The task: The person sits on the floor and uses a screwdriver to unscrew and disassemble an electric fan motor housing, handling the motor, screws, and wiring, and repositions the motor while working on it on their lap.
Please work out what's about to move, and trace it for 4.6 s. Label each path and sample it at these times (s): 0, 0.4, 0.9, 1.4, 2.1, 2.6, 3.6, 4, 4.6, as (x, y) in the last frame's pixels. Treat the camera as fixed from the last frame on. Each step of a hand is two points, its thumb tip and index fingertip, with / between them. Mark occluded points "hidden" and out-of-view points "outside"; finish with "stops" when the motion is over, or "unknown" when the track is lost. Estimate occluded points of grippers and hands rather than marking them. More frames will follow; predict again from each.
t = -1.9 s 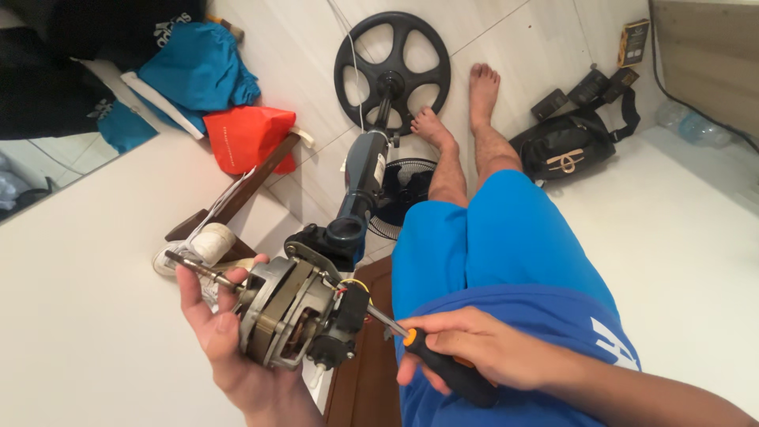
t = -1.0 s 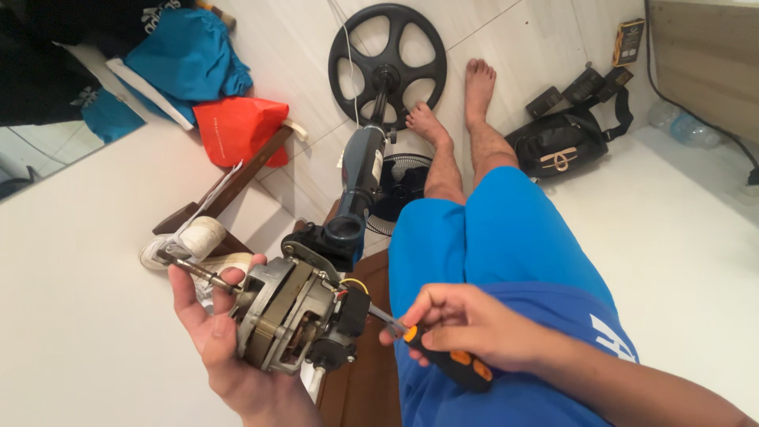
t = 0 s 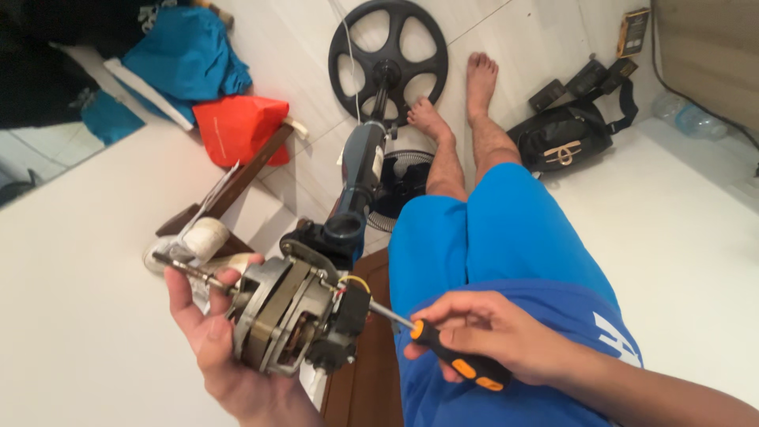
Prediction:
black and orange screwdriver: (423, 332) (416, 330) (425, 337) (429, 335) (424, 338) (424, 337) (428, 347) (425, 331) (358, 218)
left hand: (222, 325)/(177, 267) (221, 325)/(179, 266) (230, 319)/(182, 270) (236, 329)/(185, 271) (229, 332)/(180, 273) (232, 330)/(185, 275) (233, 317)/(182, 271) stops
right hand: (445, 334)/(418, 322) (425, 357)/(408, 341) (445, 333)/(413, 350) (429, 355)/(419, 332) (423, 361)/(416, 331) (428, 353)/(399, 318) (456, 374)/(419, 367) (480, 373)/(412, 354) (343, 273)/(361, 263)

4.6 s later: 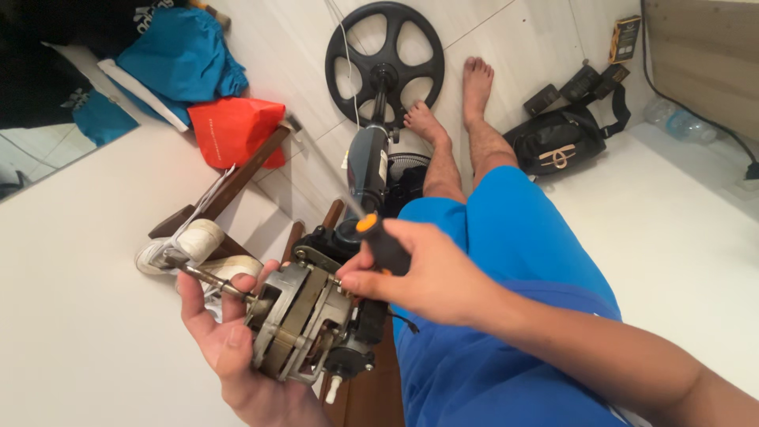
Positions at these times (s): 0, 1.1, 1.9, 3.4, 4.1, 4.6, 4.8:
black and orange screwdriver: (366, 223) (371, 208) (375, 215) (450, 323) (443, 327) (442, 332) (435, 343)
metal fan motor on its stand: (302, 324) (313, 324) (321, 326) (306, 330) stops
left hand: (242, 323)/(190, 271) (258, 325)/(200, 273) (263, 329)/(204, 276) (244, 339)/(192, 281) (244, 341)/(192, 283) (247, 331)/(190, 281) (246, 331)/(187, 279)
right hand: (352, 278)/(369, 268) (352, 282)/(373, 264) (356, 287)/(380, 268) (471, 354)/(438, 301) (463, 359)/(429, 309) (467, 327)/(428, 329) (464, 367)/(425, 337)

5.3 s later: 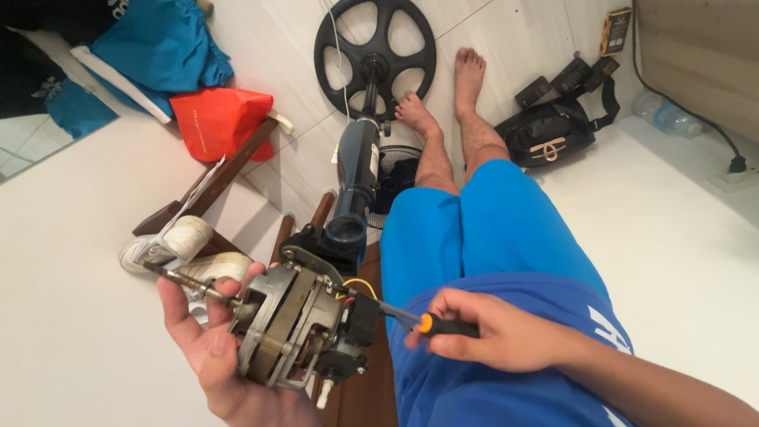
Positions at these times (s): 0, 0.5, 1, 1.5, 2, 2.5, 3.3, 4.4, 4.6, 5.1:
black and orange screwdriver: (427, 324) (427, 327) (423, 332) (427, 323) (424, 317) (420, 332) (421, 267) (440, 249) (440, 258) (439, 275)
metal fan motor on its stand: (288, 326) (286, 325) (284, 324) (286, 324) (290, 325) (284, 319) (321, 248) (335, 217) (345, 216) (326, 268)
left hand: (230, 325)/(169, 277) (224, 324)/(169, 279) (221, 325)/(168, 277) (224, 325)/(164, 275) (227, 322)/(170, 277) (220, 323)/(168, 269) (260, 244)/(211, 206) (281, 209)/(233, 169) (293, 203)/(244, 165) (270, 267)/(223, 223)
right hand: (436, 350)/(421, 327) (456, 346)/(418, 326) (450, 340)/(413, 319) (446, 341)/(416, 315) (424, 345)/(421, 325) (440, 369)/(413, 347) (436, 293)/(402, 264) (309, 155)/(329, 95) (314, 166)/(325, 116) (450, 267)/(419, 273)

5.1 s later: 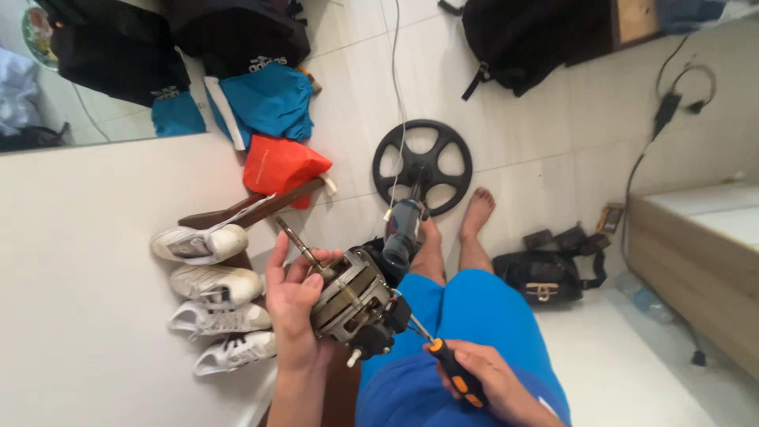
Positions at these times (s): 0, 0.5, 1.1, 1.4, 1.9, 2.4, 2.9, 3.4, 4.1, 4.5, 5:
black and orange screwdriver: (436, 346) (426, 346) (409, 361) (411, 359) (425, 353) (413, 260) (394, 256) (395, 254) (396, 260) (396, 258) (388, 267)
metal fan motor on its stand: (352, 300) (337, 302) (325, 306) (319, 303) (332, 303) (329, 307) (328, 311) (329, 314) (332, 315) (329, 319) (327, 322)
left hand: (315, 279)/(287, 234) (298, 287)/(273, 239) (286, 285)/(261, 236) (282, 284)/(257, 236) (293, 285)/(266, 236) (291, 287)/(265, 238) (288, 291)/(262, 242) (292, 293)/(264, 241) stops
right hand: (449, 340)/(418, 340) (437, 373)/(431, 335) (416, 391)/(397, 363) (427, 368)/(401, 346) (425, 382)/(412, 341) (382, 268)/(386, 248) (362, 286)/(362, 256) (371, 295)/(368, 259) (374, 290)/(372, 270) (373, 296)/(371, 274) (369, 304)/(364, 283)

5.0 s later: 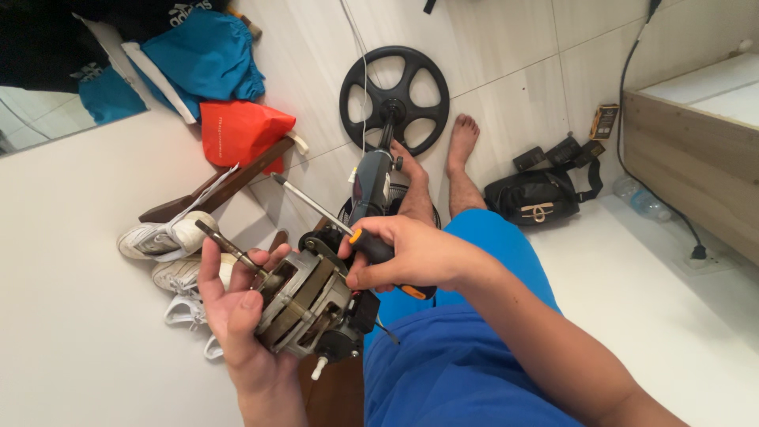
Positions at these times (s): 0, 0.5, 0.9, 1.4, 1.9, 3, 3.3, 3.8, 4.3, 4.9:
black and orange screwdriver: (356, 237) (371, 231) (407, 213) (439, 225) (471, 275) (663, 409) (658, 408) (678, 396) outside outside
metal fan motor on its stand: (305, 306) (304, 303) (303, 293) (313, 263) (290, 299) stops
small metal screw: hidden hidden (384, 250) (416, 273) (444, 352) (503, 337) (512, 323) (540, 338) (646, 399) outside
left hand: (256, 292)/(213, 240) (250, 296)/(212, 236) (236, 294)/(216, 228) (187, 266)/(213, 222) (399, 411)/(369, 378) (489, 336)/(502, 293) (493, 306)/(518, 264) (515, 335)/(540, 289) (598, 406)/(627, 369) outside
right hand: (341, 284)/(334, 259) (359, 276)/(347, 252) (392, 254)/(383, 229) (434, 286)/(418, 241) (469, 355)/(445, 290) (527, 371)/(554, 355) (533, 363)/(566, 351) (562, 355)/(608, 348) (674, 409)/(726, 371) outside

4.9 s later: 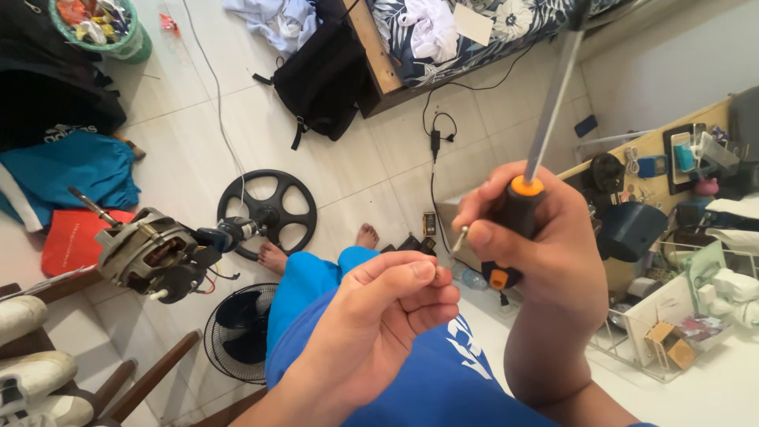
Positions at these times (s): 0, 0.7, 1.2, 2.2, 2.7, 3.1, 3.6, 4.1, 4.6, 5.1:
black and orange screwdriver: (527, 185) (485, 193) (476, 269) (501, 253) (497, 233) (483, 242) (413, 242) (416, 257) (436, 249) (422, 241)
small metal screw: (460, 240) (427, 269) (397, 258) (402, 279) (400, 275) (400, 285) (389, 297) (416, 317) (404, 288) (402, 299)
left hand: (416, 267)/(431, 263) (415, 292)/(431, 280) (388, 281)/(412, 277) (400, 298)/(409, 288) (398, 303)/(406, 291) (392, 312)/(408, 304) (359, 310)/(367, 287) (325, 308)/(348, 296) (317, 265)/(346, 258) (385, 295)/(400, 276)
right hand: (479, 229)/(491, 193) (440, 245)/(447, 200) (472, 289)/(453, 233) (495, 274)/(477, 250) (514, 254)/(492, 225) (466, 273)/(454, 233) (395, 289)/(389, 253) (418, 309)/(400, 274) (418, 291)/(414, 258) (404, 292)/(400, 252)

